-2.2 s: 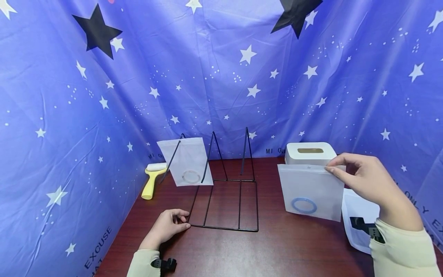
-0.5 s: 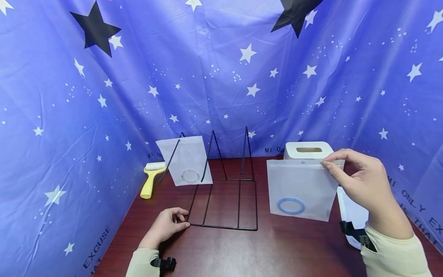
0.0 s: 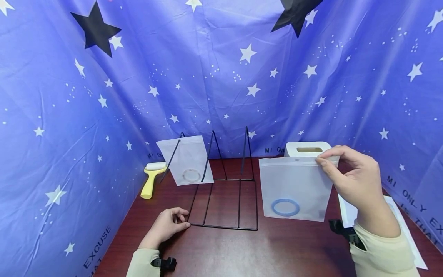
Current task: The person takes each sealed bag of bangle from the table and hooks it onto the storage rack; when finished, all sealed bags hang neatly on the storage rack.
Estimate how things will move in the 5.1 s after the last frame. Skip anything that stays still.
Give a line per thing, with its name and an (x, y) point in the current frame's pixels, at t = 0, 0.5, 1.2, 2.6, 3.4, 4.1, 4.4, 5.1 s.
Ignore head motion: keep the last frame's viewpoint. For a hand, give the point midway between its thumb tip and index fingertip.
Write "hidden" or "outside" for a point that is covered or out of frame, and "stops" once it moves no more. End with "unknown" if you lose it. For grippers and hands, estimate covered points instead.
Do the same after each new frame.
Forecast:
translucent bag with blue bangle: (296, 189) (293, 191) (279, 196) (255, 200) (243, 201) (235, 205) (234, 203) (223, 200)
right hand: (326, 160) (324, 163) (309, 168) (274, 175) (262, 175) (252, 182) (253, 181) (253, 189)

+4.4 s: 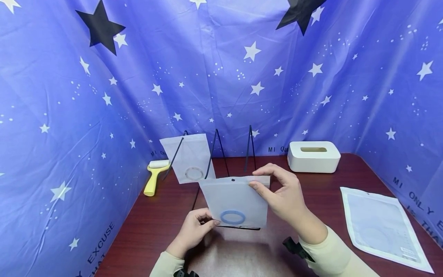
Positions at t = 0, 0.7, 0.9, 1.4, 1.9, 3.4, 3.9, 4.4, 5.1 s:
translucent bag with blue bangle: (237, 202) (225, 199) (224, 199) (220, 200) (214, 200) (210, 186) (212, 177) (215, 169) (217, 161)
left hand: (221, 223) (210, 220) (209, 221) (207, 221) (200, 220) (193, 208) (195, 199) (199, 191) (201, 180)
right hand: (256, 181) (256, 189) (254, 189) (249, 188) (240, 187) (235, 172) (237, 162) (237, 154) (240, 144)

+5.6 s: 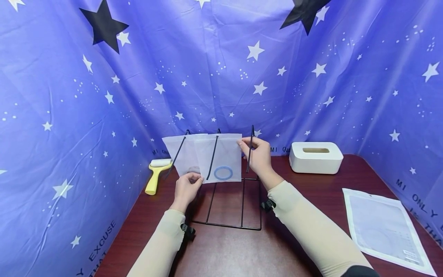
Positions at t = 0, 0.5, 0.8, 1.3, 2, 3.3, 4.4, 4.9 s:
left hand: (205, 178) (205, 178) (205, 179) (204, 179) (199, 187) (190, 210) (196, 218) (196, 218)
right hand: (241, 141) (242, 142) (242, 142) (243, 142) (257, 149) (314, 154) (348, 151) (374, 159)

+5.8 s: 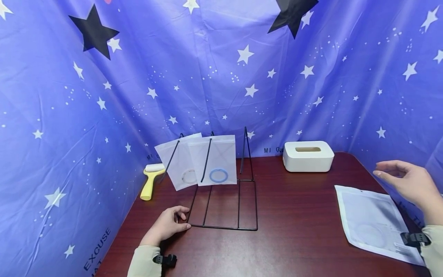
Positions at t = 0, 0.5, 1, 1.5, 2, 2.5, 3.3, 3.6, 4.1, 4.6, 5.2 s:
white-bordered bag with pale bangle: (373, 223) (373, 223) (373, 223) (371, 223) (366, 229) (364, 231) (362, 224) (359, 217) (348, 209) hidden hidden
right hand: (382, 170) (373, 182) (372, 192) (371, 198) (364, 200) (368, 198) (365, 189) (362, 181) (356, 177) (354, 171) (356, 159)

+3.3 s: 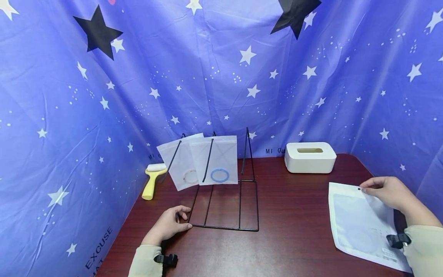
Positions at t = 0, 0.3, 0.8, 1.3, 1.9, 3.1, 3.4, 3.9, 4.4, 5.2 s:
white-bordered bag with pale bangle: (364, 225) (361, 220) (353, 213) (343, 204) (342, 182) (324, 189) (315, 186) (306, 190) (296, 187) (279, 195)
right hand: (367, 191) (364, 183) (359, 179) (356, 172) (359, 160) (344, 163) (337, 164) (327, 166) (314, 165) (298, 172)

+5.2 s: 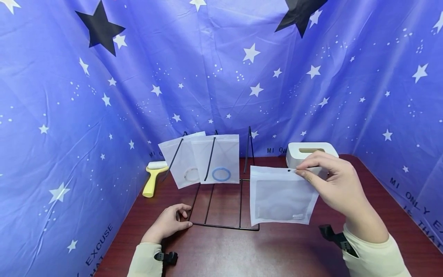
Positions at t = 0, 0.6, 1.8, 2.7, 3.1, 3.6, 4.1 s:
white-bordered bag with pale bangle: (283, 195) (276, 198) (256, 200) (248, 202) (246, 200) (246, 197) (246, 188)
left hand: (194, 218) (200, 212) (239, 225) (233, 223) (230, 223) (231, 221) (228, 212)
right hand: (302, 173) (292, 174) (270, 177) (277, 181) (274, 178) (272, 176) (271, 168)

